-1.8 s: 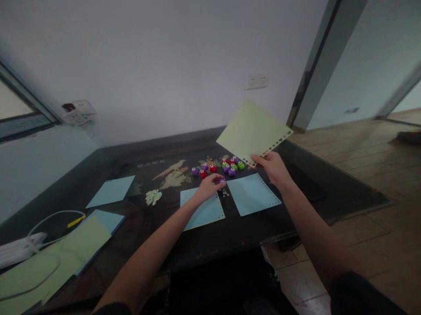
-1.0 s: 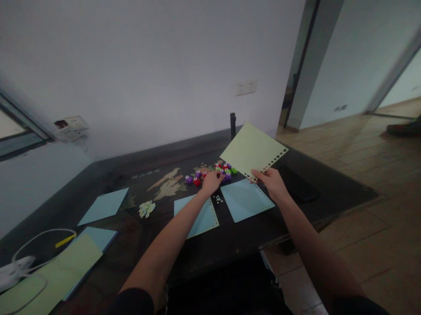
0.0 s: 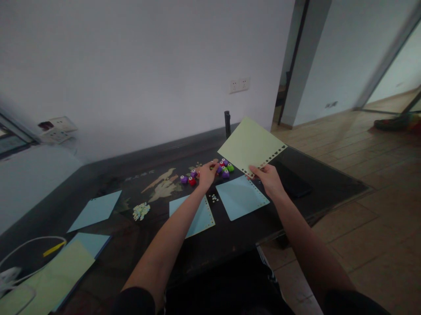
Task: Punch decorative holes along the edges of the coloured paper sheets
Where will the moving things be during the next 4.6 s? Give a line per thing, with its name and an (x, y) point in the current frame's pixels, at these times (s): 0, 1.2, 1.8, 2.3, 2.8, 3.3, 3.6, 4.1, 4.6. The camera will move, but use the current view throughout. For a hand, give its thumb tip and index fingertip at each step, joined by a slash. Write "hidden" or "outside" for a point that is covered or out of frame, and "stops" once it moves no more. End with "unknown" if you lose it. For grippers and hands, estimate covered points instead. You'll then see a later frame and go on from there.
light green perforated paper sheet: (251, 148) (240, 156) (221, 176) (225, 179) (223, 178) (224, 179) (226, 180) (232, 183) (240, 194)
left hand: (218, 164)/(219, 165) (209, 146)/(215, 150) (208, 171)/(208, 161) (209, 171)/(209, 164) (208, 170)/(208, 163) (208, 171)/(209, 163) (210, 173)/(211, 165) (214, 177)/(214, 171) (220, 186)/(221, 182)
right hand: (249, 167)/(249, 169) (242, 174)/(242, 176) (238, 184)/(235, 179) (243, 174)/(242, 172) (244, 173)/(244, 171) (244, 176)/(244, 171) (246, 175)/(245, 169) (248, 177)/(247, 171) (254, 183)/(252, 178)

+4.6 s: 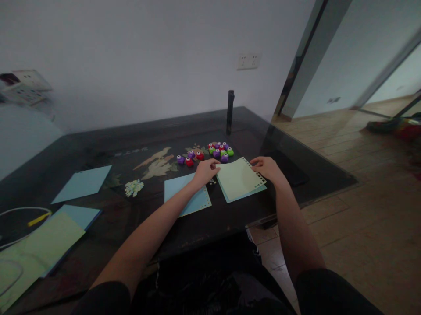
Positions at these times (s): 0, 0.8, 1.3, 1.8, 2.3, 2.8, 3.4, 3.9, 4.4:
light blue perforated paper sheet: (188, 194) (188, 194) (188, 194) (188, 194) (188, 194) (188, 194) (187, 194) (185, 189) (187, 175)
left hand: (218, 169)/(220, 165) (219, 172)/(220, 168) (219, 172)/(219, 168) (214, 163)/(214, 159) (176, 180)/(176, 174) (184, 191)/(178, 175) (184, 191)/(178, 177) (172, 177)/(170, 173) (178, 184)/(179, 184)
right hand: (253, 169)/(251, 165) (252, 173)/(251, 168) (253, 173)/(252, 167) (253, 163)/(253, 162) (199, 167)/(198, 166) (196, 184)/(195, 172) (199, 178)/(196, 173) (196, 172)/(200, 171) (198, 157)/(203, 158)

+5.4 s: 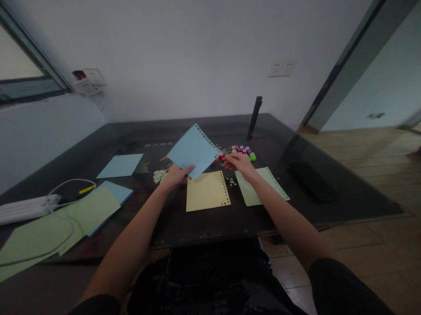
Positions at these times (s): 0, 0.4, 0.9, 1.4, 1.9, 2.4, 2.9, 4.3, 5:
light blue perforated paper sheet: (194, 151) (182, 148) (182, 148) (189, 151) (205, 159) (205, 158) (205, 157) (209, 160) (209, 160)
small red craft punch: (212, 161) (212, 161) (211, 159) (215, 158) (231, 165) stops
left hand: (194, 167)/(191, 167) (190, 160)/(188, 162) (192, 161)/(188, 160) (198, 166)/(196, 166) (210, 176)/(210, 176) (211, 177)/(210, 178) (210, 177)/(209, 178) (212, 179)/(209, 184) (212, 179)/(208, 185)
right hand: (224, 157)/(223, 162) (223, 162)/(223, 165) (209, 162)/(216, 159) (212, 162)/(215, 159) (227, 171)/(228, 162) (230, 164)/(228, 162) (231, 163)/(229, 162) (229, 166)/(230, 164) (228, 165)/(230, 164)

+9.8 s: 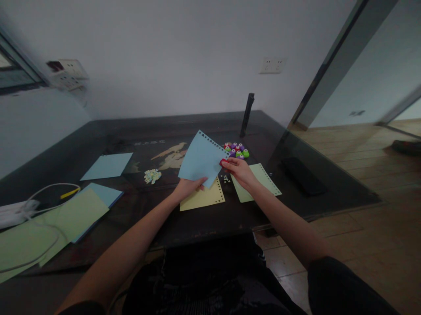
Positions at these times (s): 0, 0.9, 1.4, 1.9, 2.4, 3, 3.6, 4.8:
right hand: (222, 163)/(223, 163) (222, 164)/(223, 164) (222, 164)/(224, 163) (222, 163)/(225, 162) (222, 163)/(223, 162) (222, 164)/(224, 162) (223, 163)/(224, 161) (229, 157)/(227, 163)

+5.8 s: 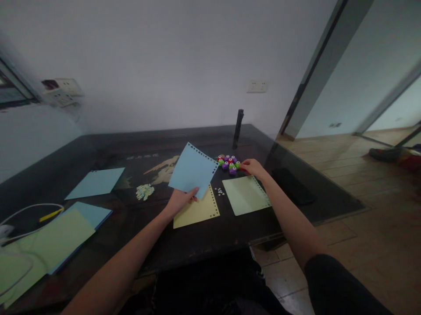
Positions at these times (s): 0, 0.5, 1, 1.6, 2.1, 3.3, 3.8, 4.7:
light blue perforated paper sheet: (193, 171) (193, 171) (195, 170) (196, 173) (196, 172) (198, 186) (193, 187) (191, 186)
left hand: (198, 189)/(194, 192) (197, 189)/(194, 191) (200, 191)/(197, 191) (201, 192)/(198, 190) (201, 192)/(198, 192) (202, 191)/(203, 188) (204, 193)/(204, 194) (202, 195)/(204, 196)
right hand: (238, 166)/(240, 168) (233, 165)/(238, 167) (217, 174)/(219, 176) (218, 175)/(221, 178) (218, 176)/(222, 178) (208, 185)/(212, 187) (205, 191)/(209, 192) (207, 192)/(209, 194)

